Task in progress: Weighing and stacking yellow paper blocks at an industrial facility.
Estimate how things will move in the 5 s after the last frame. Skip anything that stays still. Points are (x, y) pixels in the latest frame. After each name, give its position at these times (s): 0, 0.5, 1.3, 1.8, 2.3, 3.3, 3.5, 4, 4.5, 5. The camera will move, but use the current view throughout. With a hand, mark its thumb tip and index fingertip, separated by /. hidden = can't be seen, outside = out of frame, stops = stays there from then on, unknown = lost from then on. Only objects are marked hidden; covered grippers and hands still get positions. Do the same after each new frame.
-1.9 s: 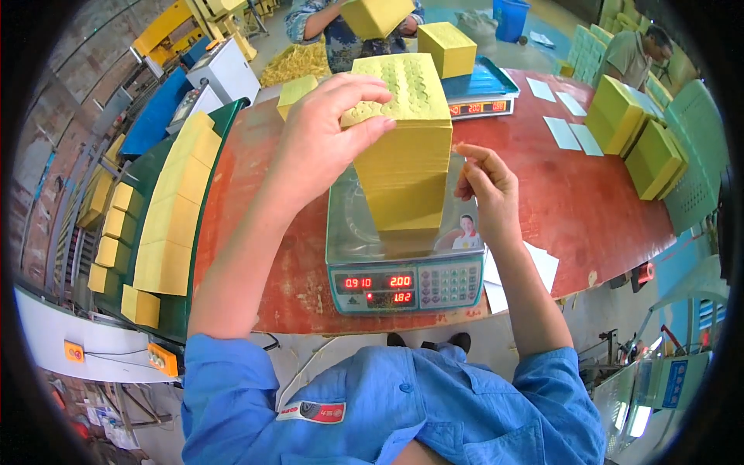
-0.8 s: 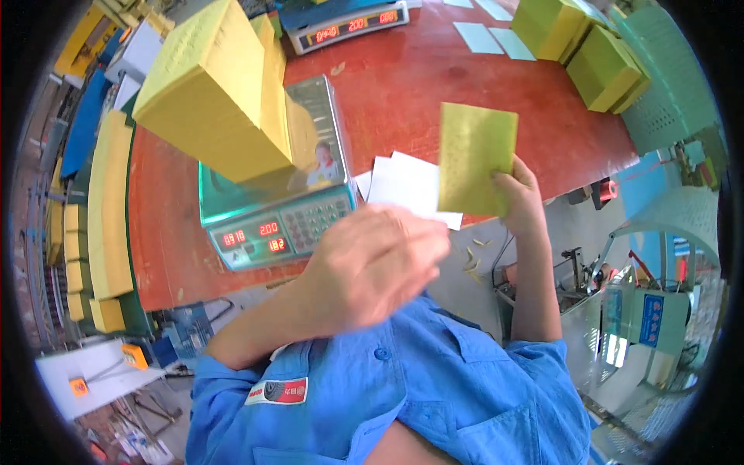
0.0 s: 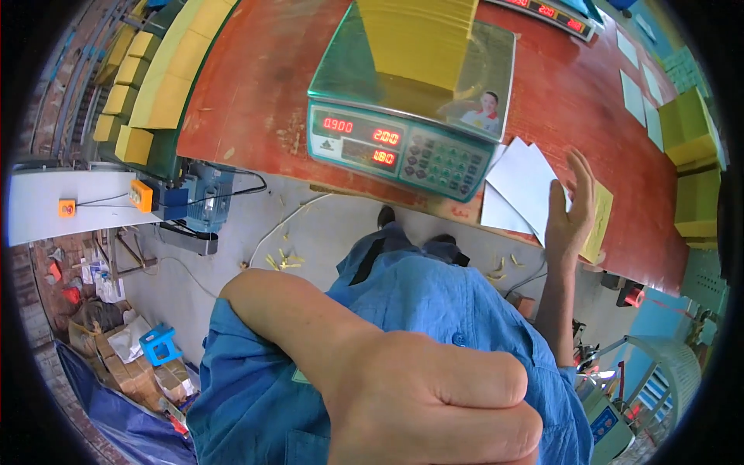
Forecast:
tall yellow paper stack: (416, 41) outside (412, 2) (520, 77) (679, 192) (697, 195) stops
left hand: (548, 436)/(497, 446) outside outside outside/(457, 7) (668, 155)/(661, 161) (668, 217)/(672, 171) (671, 218)/(673, 173) (672, 242)/(679, 211) (528, 194)/(526, 166) (173, 197)/(163, 192)
right hand: (562, 183)/(573, 154) (505, 0)/outside (471, 150)/(456, 142) (527, 178)/(508, 158) (660, 219)/(650, 208) (669, 230)/(680, 237) (671, 231)/(681, 234) (671, 245)/(676, 241) (611, 196)/(612, 171) (248, 195)/(235, 182)

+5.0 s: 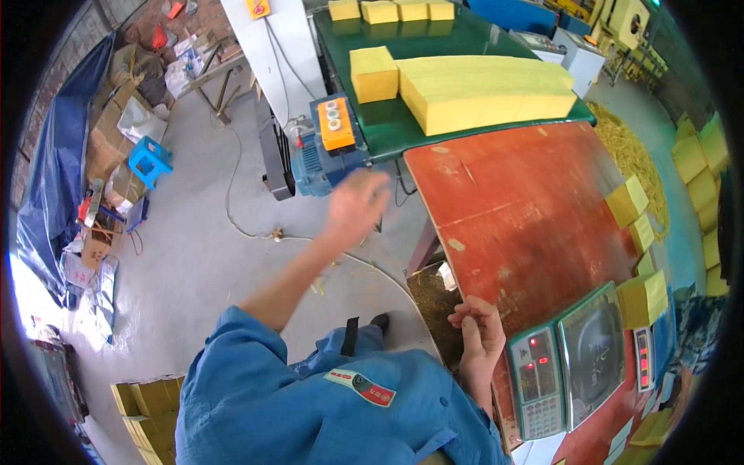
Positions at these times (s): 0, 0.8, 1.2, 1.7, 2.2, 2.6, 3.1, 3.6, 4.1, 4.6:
yellow paper block: (448, 107) (448, 107) (448, 107) (448, 107) (448, 107) (448, 107) (482, 178) (477, 264) (562, 294) (617, 357)
left hand: (388, 199)/(385, 179) (335, 144)/(334, 131) (330, 136)/(330, 131) (325, 131)/(326, 125) (318, 139)/(324, 129) (333, 133)/(336, 122) (489, 165)/(492, 147) (469, 248)/(496, 224) (526, 276)/(532, 275) (587, 337)/(589, 354)
right hand: (467, 320)/(471, 300) (444, 267)/(441, 259) (452, 277)/(451, 271) (450, 277)/(451, 271) (454, 283)/(453, 274) (463, 283)/(459, 275) (438, 261)/(438, 254) (434, 292)/(445, 274) (546, 350)/(574, 333) (617, 375)/(634, 362)

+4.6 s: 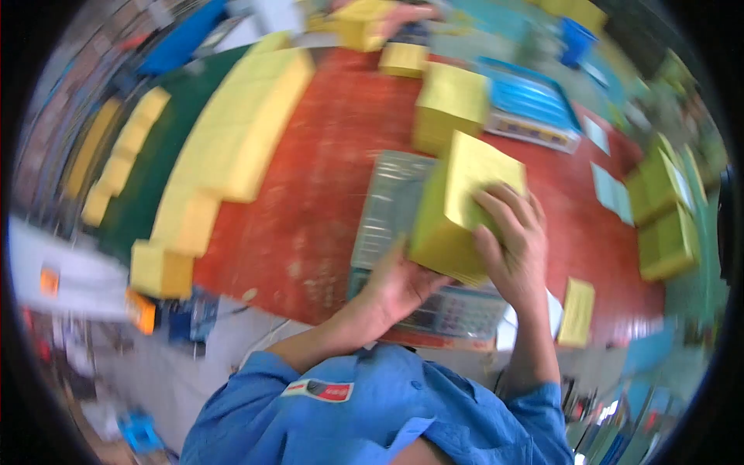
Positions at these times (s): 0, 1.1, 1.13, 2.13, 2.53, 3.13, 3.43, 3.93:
yellow paper block: (467, 209) (461, 240) stops
yellow paper block: (238, 163) (254, 174) (258, 179) (285, 322) (362, 261) (484, 169) (489, 175) (484, 170)
left hand: (413, 231)/(442, 234) (260, 193)/(238, 160) (261, 202)/(242, 166) (268, 343)/(261, 310) (295, 314)/(299, 266) (469, 119)/(469, 126) (475, 128)/(474, 133) (413, 136)/(441, 143)
right hand: (479, 233)/(487, 198) (250, 152)/(249, 144) (256, 157)/(256, 149) (291, 317)/(312, 285) (478, 265)/(452, 227) (539, 155)/(517, 165) (539, 163)/(517, 170) (538, 185)/(520, 168)

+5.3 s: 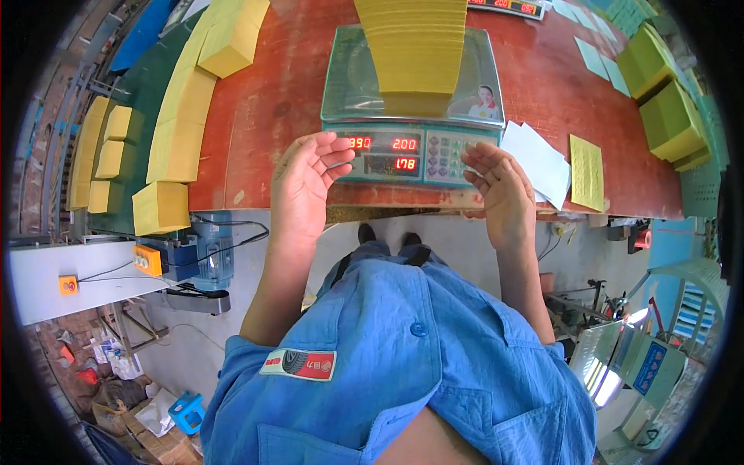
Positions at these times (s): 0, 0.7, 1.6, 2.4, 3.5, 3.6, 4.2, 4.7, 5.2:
thin bundle of yellow embossed sheets: (587, 172) (587, 172) (587, 172) (587, 172) (586, 196) (579, 192) outside outside outside
yellow paper block: (160, 207) (160, 207) (150, 221) (251, 162) (265, 164) stops
left hand: (309, 141)/(331, 134) (188, 235)/(207, 238) (151, 242)/(152, 235) (224, 184)/(225, 170) (520, 211)/(518, 212) (538, 204)/(536, 204) outside outside outside
right hand: (505, 161)/(483, 144) (390, 168)/(372, 167) (227, 219)/(225, 222) (408, 191)/(396, 190) (590, 233)/(589, 227) (587, 236)/(585, 227) outside outside outside

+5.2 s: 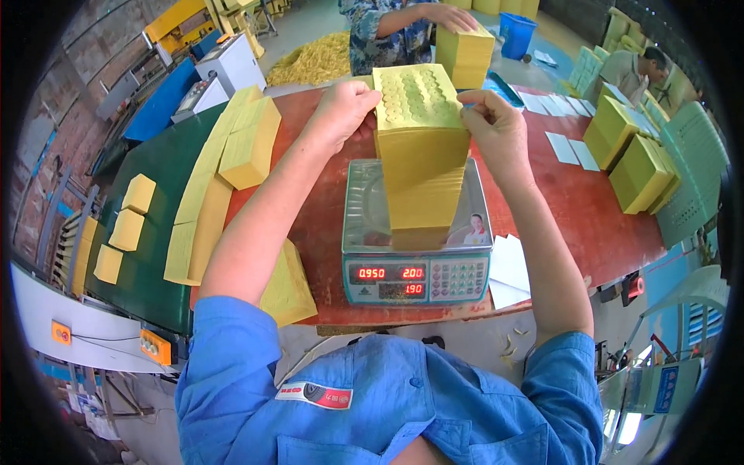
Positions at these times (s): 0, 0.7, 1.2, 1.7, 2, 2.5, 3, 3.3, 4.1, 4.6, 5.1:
yellow paper block: (423, 203) (423, 203) (423, 203) (423, 203) (419, 208) (422, 245) (462, 253) (551, 246) (617, 208) (620, 194) (620, 194)
yellow paper block: (422, 142) (422, 142) (422, 142) (422, 142) (416, 134) (424, 161) (446, 184) (544, 192) (630, 171) (639, 171) (639, 171)
left hand: (383, 94)/(376, 111) (338, 114)/(340, 130) (309, 154)/(325, 162) (321, 103)/(344, 120) (386, 103)/(396, 116) (396, 134)/(411, 151) (413, 153)/(429, 166) (534, 174)/(536, 185) (631, 162)/(615, 165) (639, 184)/(614, 169) (351, 272)/(351, 265)
right hand: (466, 112)/(463, 102) (493, 135)/(483, 128) (486, 154)/(472, 149) (470, 137)/(462, 131) (447, 133)/(433, 131) (484, 221)/(479, 209) (471, 258)/(453, 257) (552, 257)/(536, 250) (618, 224)/(622, 217) (619, 237)/(620, 227) (510, 259)/(502, 253)

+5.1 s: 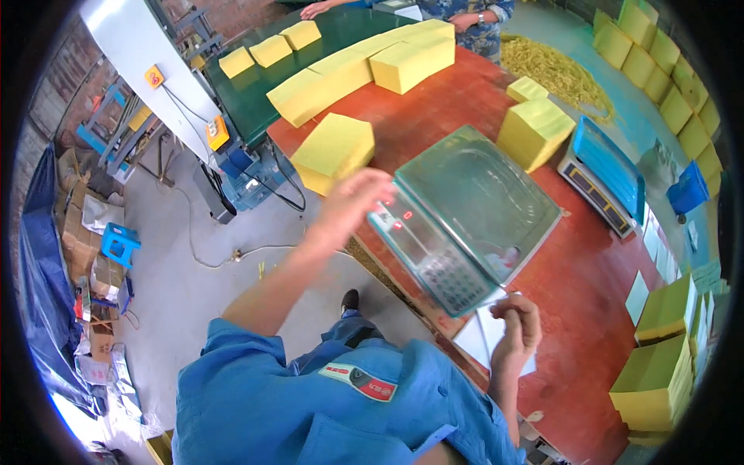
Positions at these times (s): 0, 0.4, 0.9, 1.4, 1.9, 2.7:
yellow paper block: (332, 152) (342, 163) (342, 208) (343, 178) (495, 185) (433, 153)
left hand: (383, 183)/(391, 183) (331, 145)/(332, 140) (315, 193)/(327, 192) (307, 174)/(328, 174) (481, 161)/(486, 172) (220, 141)/(227, 145)
right hand: (507, 314)/(506, 301) (353, 232)/(354, 227) (359, 241)/(346, 236) (371, 218)/(376, 207) (517, 238)/(518, 227) (309, 181)/(304, 177)

